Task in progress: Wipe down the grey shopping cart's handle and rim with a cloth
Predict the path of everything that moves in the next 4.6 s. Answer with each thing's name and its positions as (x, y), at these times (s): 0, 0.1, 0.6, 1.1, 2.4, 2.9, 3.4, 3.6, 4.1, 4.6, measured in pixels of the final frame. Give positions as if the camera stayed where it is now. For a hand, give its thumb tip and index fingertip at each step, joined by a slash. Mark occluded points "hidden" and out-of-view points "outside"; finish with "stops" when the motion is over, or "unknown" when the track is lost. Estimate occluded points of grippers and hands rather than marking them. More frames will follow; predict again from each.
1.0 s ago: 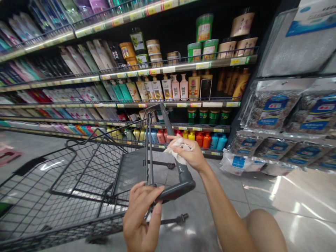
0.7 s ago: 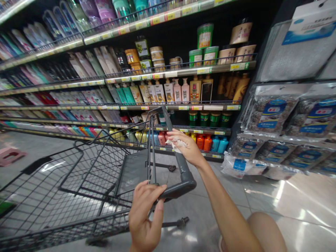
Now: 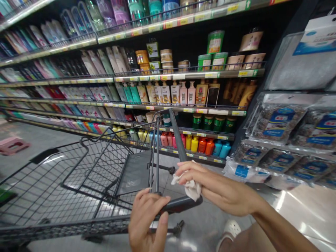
white cloth: (190, 186) (189, 188) (179, 184) (172, 137) (196, 173) (183, 133) (185, 137) (190, 151) (207, 189) (202, 211)
right hand: (199, 189)/(178, 188) (197, 189)/(176, 193) (181, 176)/(171, 188) (172, 135)/(168, 138) (200, 176)/(191, 166) (186, 132)/(180, 126) (187, 137)/(182, 132) (193, 152)/(188, 145) (214, 190)/(204, 188) (207, 208)/(206, 207)

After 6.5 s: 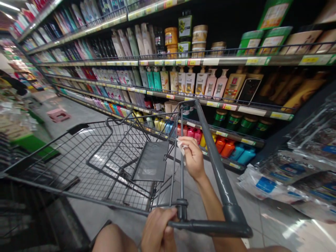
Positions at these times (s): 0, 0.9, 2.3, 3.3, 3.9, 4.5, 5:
white cloth: (181, 146) (176, 192) (178, 140) (171, 190) (169, 183) (173, 174) (171, 153)
left hand: (171, 230)/(176, 213) (169, 235)/(175, 220) (170, 233)/(176, 229) (170, 227)/(177, 227) (171, 231)/(178, 230) (172, 221)/(178, 222) (170, 216)/(176, 217)
right hand: (185, 147)/(177, 148) (186, 202)/(170, 206) (176, 146)/(173, 137) (178, 204)/(166, 207) (176, 197)/(164, 189) (176, 178)/(170, 174) (176, 152)/(172, 146)

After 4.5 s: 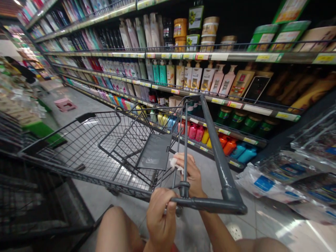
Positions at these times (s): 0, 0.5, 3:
white cloth: (176, 163) (175, 144) hidden
left hand: (174, 201)/(179, 203) (172, 198)/(177, 200) (181, 217)/(186, 206)
right hand: (179, 166)/(173, 162) (179, 143)/(176, 138) (186, 214)/(184, 207)

